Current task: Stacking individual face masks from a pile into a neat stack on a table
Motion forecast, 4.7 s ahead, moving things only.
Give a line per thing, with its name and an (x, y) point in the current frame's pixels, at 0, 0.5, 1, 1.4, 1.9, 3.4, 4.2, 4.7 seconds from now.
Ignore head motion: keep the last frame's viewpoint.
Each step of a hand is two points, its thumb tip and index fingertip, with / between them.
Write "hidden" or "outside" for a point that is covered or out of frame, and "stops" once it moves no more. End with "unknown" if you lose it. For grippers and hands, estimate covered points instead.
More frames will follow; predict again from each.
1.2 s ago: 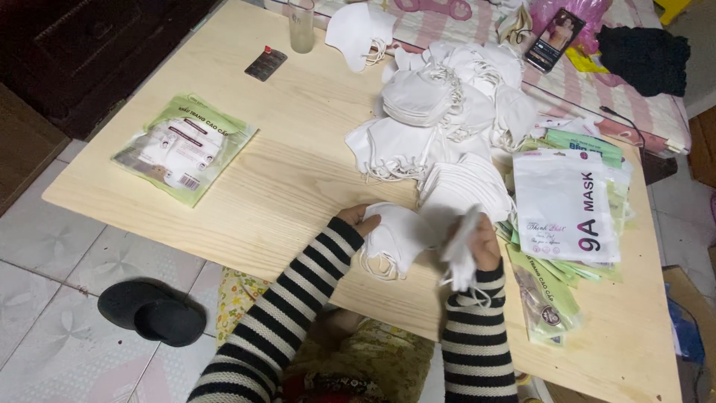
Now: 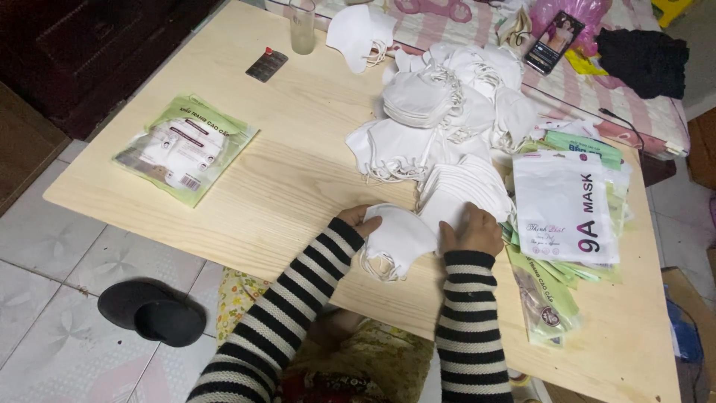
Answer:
white face mask: (450, 208) (447, 209) (458, 215) (418, 231) (398, 237) stops
right hand: (444, 226)/(470, 206) (450, 222)/(464, 213) (489, 216)/(495, 214) (441, 217)/(447, 210) (436, 215)/(440, 211) (413, 223)/(418, 219) (452, 225)/(483, 201) (455, 227)/(482, 207)

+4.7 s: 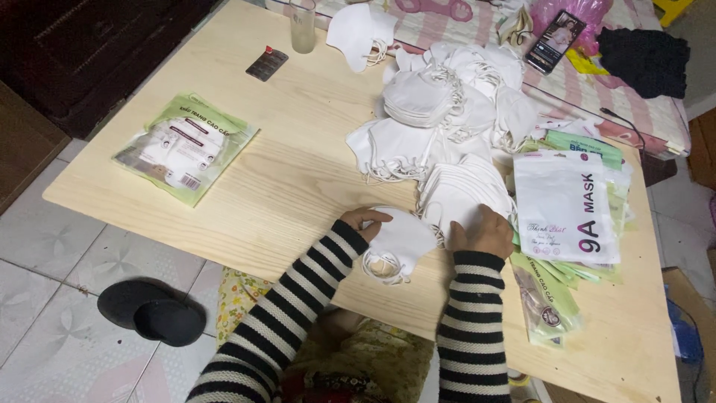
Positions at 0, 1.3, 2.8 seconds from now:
white face mask: (456, 210) (460, 215) (401, 236)
left hand: (380, 222)/(391, 216) (379, 222)/(390, 217) (385, 217)/(371, 232)
right hand: (457, 227)/(484, 207) (493, 214)/(496, 220) (451, 224)/(477, 208)

